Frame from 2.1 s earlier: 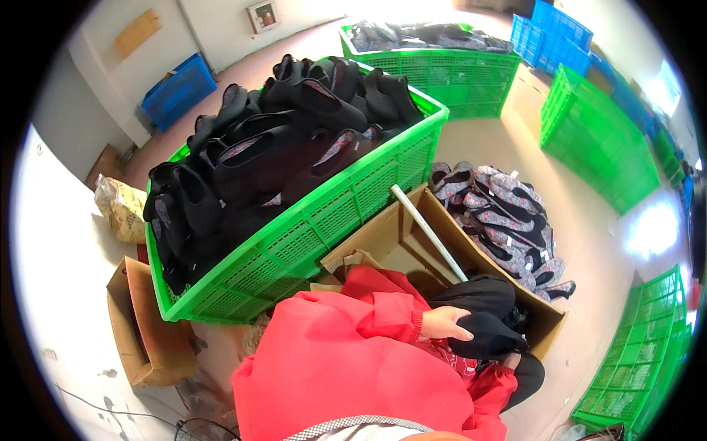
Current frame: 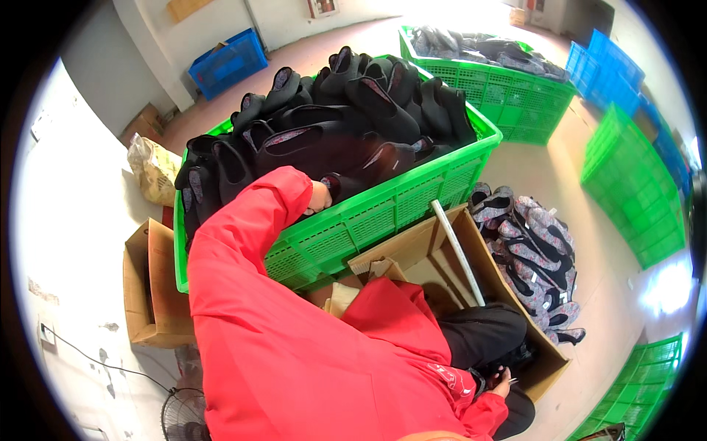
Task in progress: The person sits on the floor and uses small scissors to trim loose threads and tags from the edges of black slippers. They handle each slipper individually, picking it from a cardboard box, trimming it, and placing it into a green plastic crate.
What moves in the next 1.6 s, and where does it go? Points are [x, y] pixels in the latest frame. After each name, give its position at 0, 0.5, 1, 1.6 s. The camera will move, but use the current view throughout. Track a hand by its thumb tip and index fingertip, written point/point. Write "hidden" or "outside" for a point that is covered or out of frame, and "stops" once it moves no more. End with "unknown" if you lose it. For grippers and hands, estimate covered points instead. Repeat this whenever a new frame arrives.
black slipper: [351, 184] [368, 192] [338, 184] hidden
left hand: [302, 208]/[307, 213] [333, 229]/[327, 228] [325, 182]/[326, 186] [397, 191]/[410, 183]

